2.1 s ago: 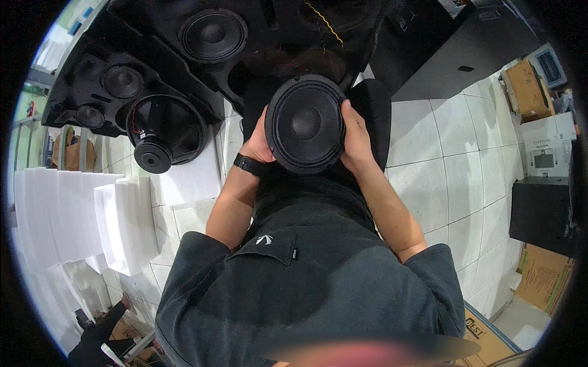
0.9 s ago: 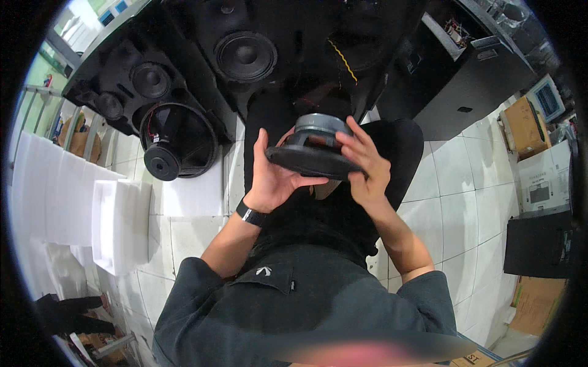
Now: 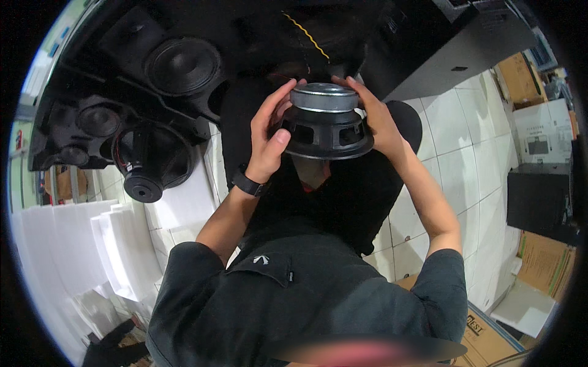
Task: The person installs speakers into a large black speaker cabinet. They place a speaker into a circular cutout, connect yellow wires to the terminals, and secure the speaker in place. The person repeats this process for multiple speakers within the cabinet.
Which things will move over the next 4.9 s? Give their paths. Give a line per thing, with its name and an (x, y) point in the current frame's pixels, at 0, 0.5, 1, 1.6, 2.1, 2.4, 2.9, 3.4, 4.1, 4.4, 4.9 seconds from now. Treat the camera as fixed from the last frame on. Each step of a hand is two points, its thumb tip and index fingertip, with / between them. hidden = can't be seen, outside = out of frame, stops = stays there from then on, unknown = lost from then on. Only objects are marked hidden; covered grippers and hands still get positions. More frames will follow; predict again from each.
black speaker driver with silver magnet: (323, 121) (317, 137) (291, 139) (272, 145) (297, 123) (296, 114) (296, 119) (285, 105) (282, 99) (283, 90) (284, 91)
yellow wire: (308, 35) (308, 35) (308, 35) (308, 35) (308, 35) (308, 35) (309, 35) (285, 29) (283, 40) stops
left hand: (288, 133)/(293, 80) (288, 157)/(280, 78) (264, 129)/(278, 112) (241, 143)/(277, 95) (269, 111)/(309, 88) (266, 93)/(321, 86) (269, 98)/(319, 85) (251, 86)/(300, 69) (251, 77)/(296, 64) (244, 73)/(297, 62) (253, 71)/(299, 63)
right hand: (339, 136)/(346, 78) (334, 155)/(345, 93) (307, 179)/(302, 117) (333, 172)/(301, 95) (341, 156)/(322, 91) (349, 64)/(348, 55) (319, 61)/(319, 63) (309, 56)/(300, 54) (302, 77)/(300, 72) (300, 73)/(302, 69) (304, 70)/(300, 69)

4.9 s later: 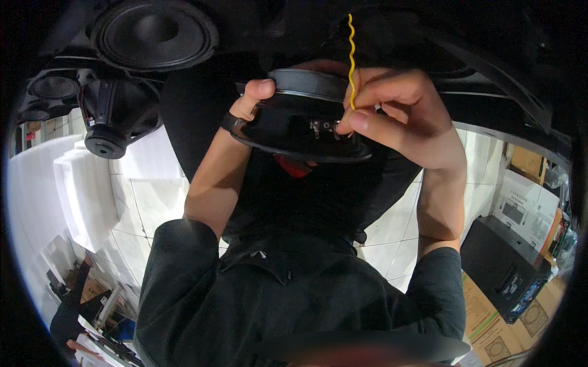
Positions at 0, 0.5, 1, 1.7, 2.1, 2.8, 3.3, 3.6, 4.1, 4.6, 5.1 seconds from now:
black speaker driver with silver magnet: (302, 116) (305, 112) (307, 112) (324, 109) (329, 128) (324, 147) (328, 145) (343, 152) (366, 162) (366, 162) (366, 157)
yellow wire: (352, 68) (361, 70) (366, 67) (381, 61) (382, 58) (370, 63) (346, 61) stops
left hand: (267, 80)/(335, 68) (265, 78)/(341, 68) (268, 80)/(334, 69) (287, 71)/(344, 76) (294, 100)/(354, 76) (274, 148)/(351, 60) (293, 132)/(358, 70) (323, 130)/(374, 91) (362, 151)/(394, 120) (355, 134)/(391, 134) (352, 122)/(380, 137)
right hand: (350, 128)/(347, 123) (362, 130)/(360, 129) (372, 122)/(358, 125) (381, 119)/(373, 118) (397, 115)/(384, 119) (383, 92)/(385, 100) (380, 186)/(383, 167) (389, 189)/(394, 181) (407, 191)/(412, 187) (414, 189)/(412, 183) (413, 186)/(413, 186)

